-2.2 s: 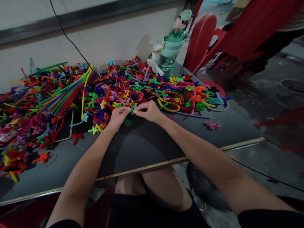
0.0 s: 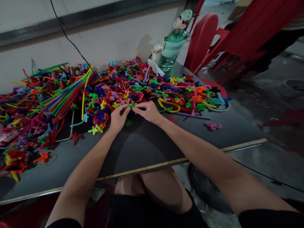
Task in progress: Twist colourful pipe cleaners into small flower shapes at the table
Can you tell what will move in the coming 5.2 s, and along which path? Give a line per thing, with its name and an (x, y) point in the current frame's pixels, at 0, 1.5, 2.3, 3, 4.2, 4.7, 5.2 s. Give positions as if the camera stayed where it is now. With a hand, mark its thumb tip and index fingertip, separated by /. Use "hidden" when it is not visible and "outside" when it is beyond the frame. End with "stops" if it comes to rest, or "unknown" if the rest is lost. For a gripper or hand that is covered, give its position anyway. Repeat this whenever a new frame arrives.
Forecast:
green pipe cleaner: (131, 107) (132, 108) (131, 109) (136, 117) (133, 110) (133, 108) (133, 107)
left hand: (130, 108)/(130, 107) (130, 110)/(130, 111) (125, 106)/(129, 105) (128, 116)/(135, 115) (132, 112)/(131, 113) (133, 109)/(125, 117) (129, 105)/(130, 111)
right hand: (132, 109)/(133, 113) (133, 108)/(130, 109) (131, 111)/(132, 114) (136, 118)/(139, 120) (134, 111)/(131, 110) (136, 109)/(134, 108) (136, 107)/(134, 106)

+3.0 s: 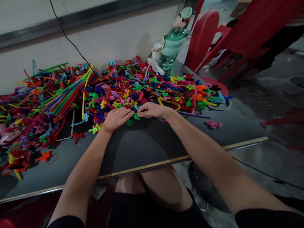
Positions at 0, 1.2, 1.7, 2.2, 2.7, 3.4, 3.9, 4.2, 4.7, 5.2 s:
green pipe cleaner: (136, 116) (133, 109) (133, 107) (132, 106) (135, 110) (134, 111) (132, 107) stops
left hand: (128, 115)/(135, 114) (132, 111)/(130, 112) (132, 108)/(125, 116) (128, 104)/(129, 111) (133, 109)/(134, 109) (132, 114)/(133, 113) (130, 111)/(131, 109) (131, 112)/(132, 110) (133, 113)/(134, 112) (132, 110)/(130, 110)
right hand: (136, 117)/(138, 119) (134, 110)/(131, 109) (136, 108)/(133, 108) (136, 107)/(133, 106) (135, 112)/(138, 115) (134, 112)/(134, 113) (138, 104)/(134, 102) (139, 102)/(135, 98) (133, 105)/(133, 106) (134, 108)/(131, 108)

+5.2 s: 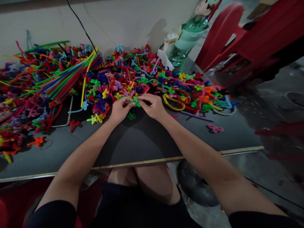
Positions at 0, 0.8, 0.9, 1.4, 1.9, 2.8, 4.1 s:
green pipe cleaner: (136, 101) (136, 106) (137, 108) (138, 111) (136, 104) stops
left hand: (135, 103)/(133, 103) (130, 103)/(134, 101) (130, 105)/(135, 103) (132, 110)/(135, 109) (134, 101)/(131, 109) (135, 102)/(134, 106) (138, 104)/(135, 107)
right hand: (138, 101)/(134, 101) (136, 107)/(136, 108) (136, 109)/(137, 110) (138, 111)/(139, 112) (137, 105)/(135, 106) (137, 104)/(137, 105) (146, 92)/(142, 92)

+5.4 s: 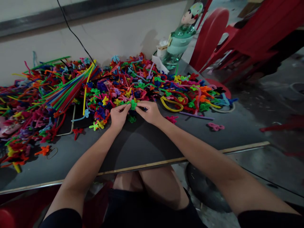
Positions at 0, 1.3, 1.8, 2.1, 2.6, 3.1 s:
green pipe cleaner: (133, 104) (138, 114) (136, 108) (137, 111) (135, 110) (133, 107)
left hand: (130, 104)/(131, 106) (135, 114)/(135, 114) (133, 107)/(134, 109) (134, 109)/(133, 109) (132, 109)/(132, 112) (131, 107)/(132, 106)
right hand: (135, 107)/(133, 109) (137, 116)/(142, 114) (136, 110)/(139, 111) (136, 111)/(141, 112) (135, 112)/(139, 113) (133, 109)/(138, 113)

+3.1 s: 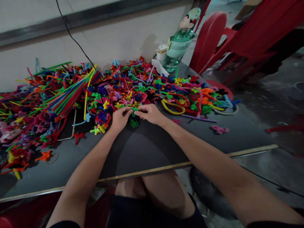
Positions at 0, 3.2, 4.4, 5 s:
right hand: (134, 113)/(139, 117) (146, 112)/(137, 107) (135, 109)/(134, 110) (135, 109)/(134, 108)

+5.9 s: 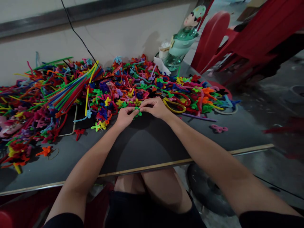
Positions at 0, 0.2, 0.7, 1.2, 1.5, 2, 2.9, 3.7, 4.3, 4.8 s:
green pipe cleaner: (138, 111) (138, 111) (135, 106) (136, 108) (136, 109) (135, 105) (136, 110) (136, 109) stops
left hand: (142, 110)/(140, 113) (140, 109)/(139, 112) (136, 105)/(135, 107) (137, 106)/(136, 109) (137, 106)/(136, 110) (135, 106)/(135, 106) (135, 107)/(134, 113) (137, 106)/(135, 110) (136, 106)/(135, 108) (138, 107)/(137, 111)

